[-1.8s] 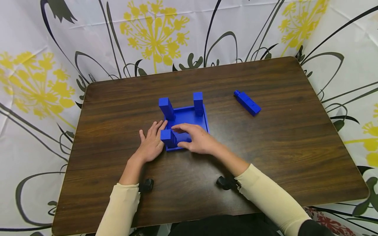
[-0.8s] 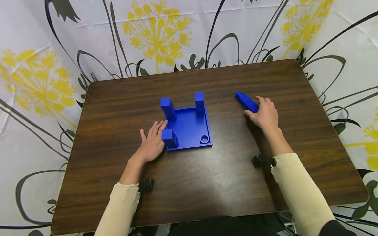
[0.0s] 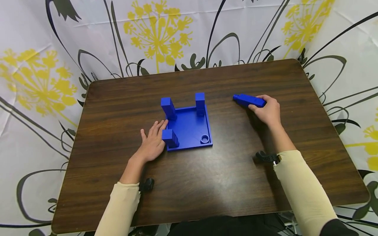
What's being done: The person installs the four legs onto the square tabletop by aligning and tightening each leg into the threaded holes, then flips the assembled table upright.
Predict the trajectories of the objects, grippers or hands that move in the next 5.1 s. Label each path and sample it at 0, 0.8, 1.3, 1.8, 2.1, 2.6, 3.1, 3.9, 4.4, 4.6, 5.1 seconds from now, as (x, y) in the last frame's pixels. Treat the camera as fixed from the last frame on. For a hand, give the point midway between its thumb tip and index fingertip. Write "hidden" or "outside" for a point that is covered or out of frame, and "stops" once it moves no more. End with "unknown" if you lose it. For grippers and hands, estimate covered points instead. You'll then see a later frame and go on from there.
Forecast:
blue square table leg: (250, 101) (230, 99) (207, 126) (206, 131) stops
right hand: (245, 102) (219, 95) (197, 123) (194, 130) stops

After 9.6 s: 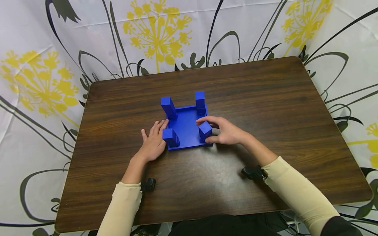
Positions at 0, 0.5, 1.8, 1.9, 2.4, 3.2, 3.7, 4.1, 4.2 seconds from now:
right hand: (194, 132) (192, 133) (194, 132) (195, 132) (195, 132) (200, 129) (205, 118) (201, 116) (200, 117)

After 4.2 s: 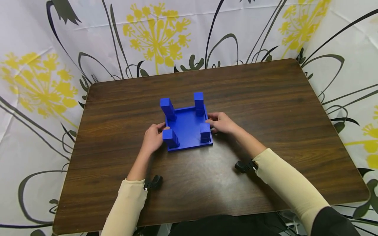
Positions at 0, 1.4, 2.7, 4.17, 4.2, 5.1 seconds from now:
blue square table leg: (205, 133) (204, 135) (205, 126) (204, 83) (204, 82) hidden
blue square tabletop with attached legs: (188, 128) (187, 125) (187, 128) (188, 118) (189, 117) (187, 112)
right hand: (199, 118) (198, 115) (201, 122) (203, 113) (203, 112) (202, 103)

